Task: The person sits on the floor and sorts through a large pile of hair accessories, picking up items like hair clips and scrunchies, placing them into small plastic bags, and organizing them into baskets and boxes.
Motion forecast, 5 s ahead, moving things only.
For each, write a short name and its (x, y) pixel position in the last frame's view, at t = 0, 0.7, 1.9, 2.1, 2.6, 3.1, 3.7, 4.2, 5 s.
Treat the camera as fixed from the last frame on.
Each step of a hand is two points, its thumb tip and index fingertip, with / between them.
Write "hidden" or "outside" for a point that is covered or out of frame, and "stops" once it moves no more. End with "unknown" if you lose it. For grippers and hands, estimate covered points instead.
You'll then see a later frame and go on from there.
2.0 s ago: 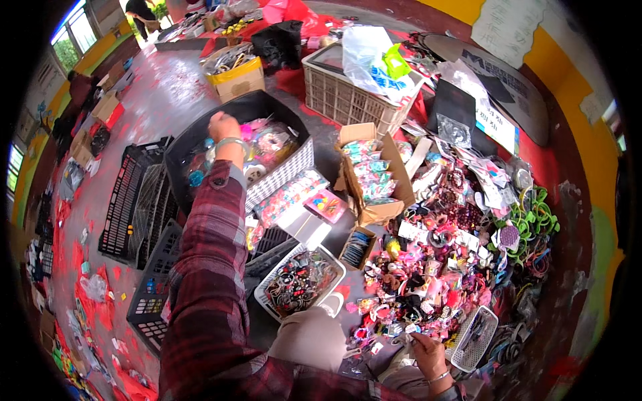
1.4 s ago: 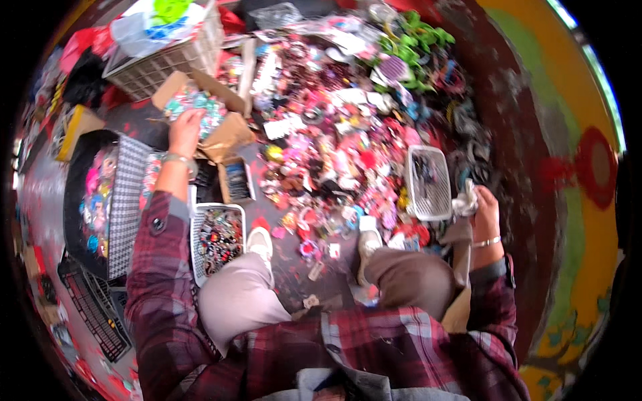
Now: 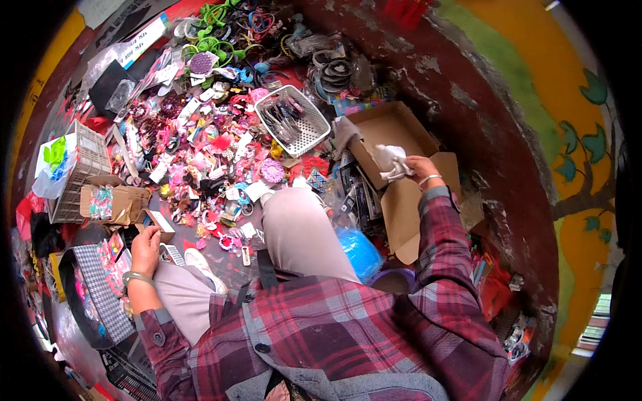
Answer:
white tissue wipe: (387, 155) (450, 157) (174, 247) (222, 234) (221, 225) (246, 163) (257, 169) (249, 171) (233, 168)
red fabric bow hair clip: hidden hidden hidden hidden hidden hidden hidden (217, 221) (166, 193)
crumpled used tissue: (397, 171) (442, 227) hidden hidden hidden hidden hidden hidden hidden
left hand: (157, 233)/(157, 230) (161, 235)/(161, 232) (195, 255)/(192, 248) (231, 271)/(229, 259) (237, 280)/(232, 266) (178, 217)/(180, 218) (228, 234)/(229, 240) (220, 224)/(221, 222) (156, 194)/(167, 177)
right hand: (405, 161)/(403, 159) (467, 157)/(465, 155) (212, 255)/(208, 256) (231, 233)/(222, 240) (222, 197)/(213, 201) (236, 118)/(224, 124) (250, 135)/(240, 136) (246, 139)/(232, 139) (229, 128)/(212, 131)

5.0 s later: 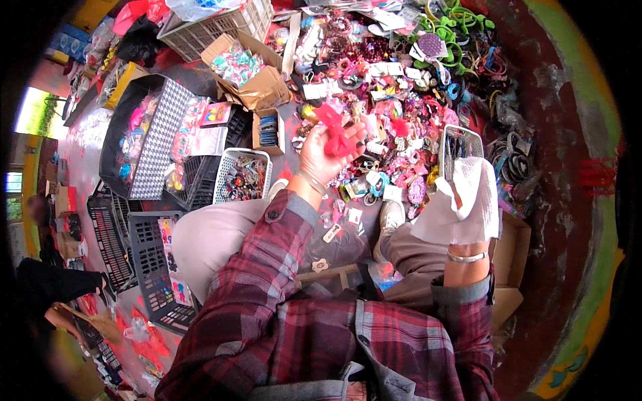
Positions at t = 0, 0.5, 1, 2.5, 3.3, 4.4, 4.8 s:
white tissue wipe: (461, 206) (458, 189) (460, 187) (407, 187) (425, 206) (411, 164) (404, 175)
red fabric bow hair clip: (335, 131) (358, 146) (370, 157) (357, 158) (370, 159) (328, 136) (315, 129)
left hand: (324, 122)/(349, 117) (361, 168)/(376, 141) (362, 174)/(379, 160) (350, 156)/(364, 154) (358, 167)/(370, 150) (326, 135)/(329, 111) (309, 123)/(320, 107)
right hand: (489, 174)/(475, 157) (476, 162)/(468, 151) (471, 157)/(465, 150) (425, 161)/(427, 147) (442, 175)/(433, 155) (425, 158)/(425, 143) (413, 175)/(406, 166)

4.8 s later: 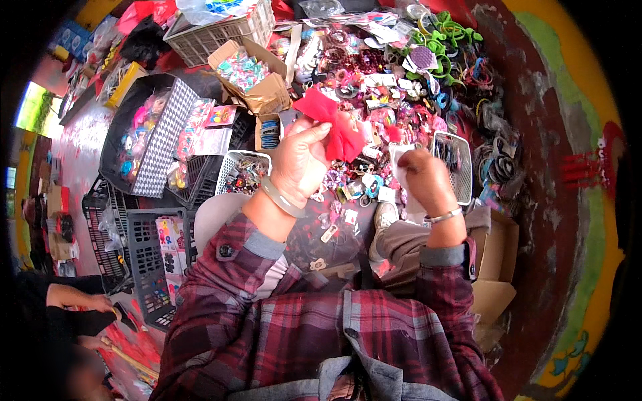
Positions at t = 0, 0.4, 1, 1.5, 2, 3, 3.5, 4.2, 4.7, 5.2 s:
white tissue wipe: (402, 170) (441, 160) (347, 155) (382, 136) (410, 155) (424, 148) (362, 172) (379, 200) (397, 180) (394, 155)
red fabric bow hair clip: (331, 124) (340, 135) (367, 143) (367, 172) (372, 157) (352, 147) (353, 144) (327, 125) (339, 138) (359, 159)
left hand: (327, 119)/(335, 106) (331, 121)/(346, 112) (351, 136)/(364, 134) (364, 150)/(375, 143) (378, 164)/(382, 145) (350, 134)/(370, 135) (350, 137)/(360, 127) (322, 117)/(334, 111) (329, 123)/(339, 115) (358, 144)/(365, 139)
right hand: (410, 170)/(403, 162) (456, 149)/(458, 125) (370, 165)/(364, 156) (407, 150)/(404, 139) (425, 160)/(422, 148) (448, 143)/(450, 131) (383, 184)/(375, 177) (381, 190)/(382, 190) (409, 165)/(404, 157) (404, 145)/(405, 136)

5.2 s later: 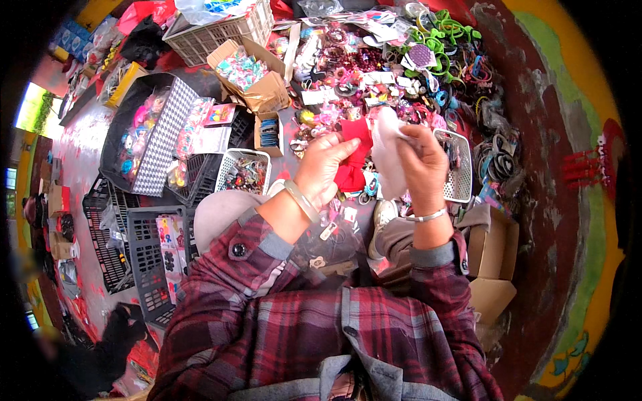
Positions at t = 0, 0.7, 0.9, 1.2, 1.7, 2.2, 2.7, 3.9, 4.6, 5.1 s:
white tissue wipe: (388, 150) (365, 136) (391, 143) (381, 170) (396, 161) (342, 151) (343, 141) (498, 216) hidden hidden
red fabric bow hair clip: (354, 155) (350, 159) (358, 163) (365, 169) (343, 140) (337, 120) (342, 121) (331, 138) (386, 162) (371, 162)
left hand: (353, 141)/(360, 135) (352, 139)/(360, 135) (357, 144)/(367, 140) (366, 157)/(377, 149) (343, 125)/(354, 115) (333, 118)/(337, 113) (330, 117)/(339, 113) (328, 122)/(334, 118) (380, 146)/(388, 137) (251, 153)/(261, 153)
right hand: (398, 141)/(399, 131) (373, 152)/(368, 145) (403, 140)/(401, 129) (391, 149)/(385, 141) (407, 142)/(402, 132) (344, 161)/(341, 157) (366, 156)/(359, 146) (509, 224)/(511, 212) (463, 172)/(454, 157) (382, 165)/(370, 149)

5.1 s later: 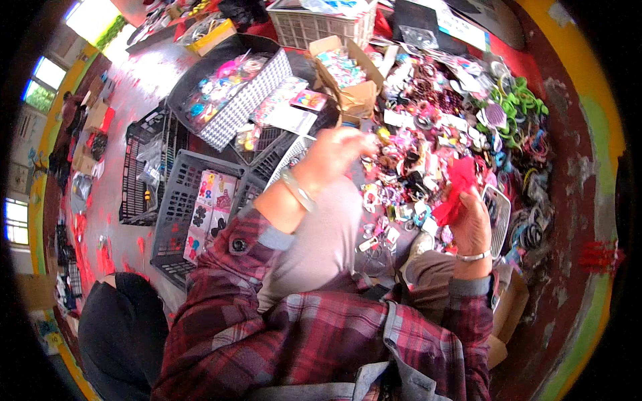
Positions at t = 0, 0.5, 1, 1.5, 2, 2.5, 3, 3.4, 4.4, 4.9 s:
red fabric bow hair clip: (456, 190) (448, 185) (441, 187) (439, 188) (438, 189) (436, 192) (435, 192) (434, 194) (483, 211) (477, 207)
small clear plastic bag: hidden (293, 123) (293, 123) (289, 125) (290, 127) (291, 126) (289, 125) (308, 151) (472, 111) (473, 129)
left hand: (367, 143)/(372, 147) (299, 141)/(304, 148) (298, 137)/(299, 139) (289, 138)/(295, 146) (297, 149)/(297, 149) (298, 142)/(297, 139) (290, 137)/(301, 150) (322, 153)/(328, 160) (454, 119)/(473, 110) (450, 153)/(475, 141)
right hand: (465, 195)/(457, 180) (457, 178)/(449, 174) (448, 178)/(441, 177) (447, 180)/(440, 179) (445, 180)/(439, 181) (442, 182)/(436, 182) (440, 183)/(434, 183) (438, 185)/(431, 179) (497, 175)/(478, 163) (489, 175)/(480, 166)

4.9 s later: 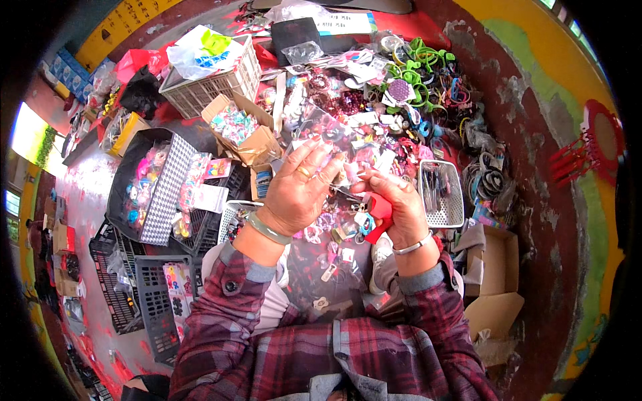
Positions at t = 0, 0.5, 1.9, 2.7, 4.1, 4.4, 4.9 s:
red fabric bow hair clip: (378, 217) (367, 231) (358, 220) (371, 199) (358, 190) (360, 186) (355, 187)
small clear plastic bag: (333, 145) (349, 184) (344, 190) (332, 178) (339, 180) stops
left hand: (322, 181)/(341, 156) (346, 200)/(351, 169) (337, 192)/(341, 188) (326, 187)/(324, 189) (336, 195)/(344, 190) (337, 192)/(347, 187) (335, 185)/(344, 183)
right hand: (378, 178)/(365, 173) (366, 207)/(364, 204) (361, 199)/(360, 194) (396, 166)/(370, 171) (364, 194)/(361, 181) (369, 187)/(365, 174) (366, 194)/(364, 180)

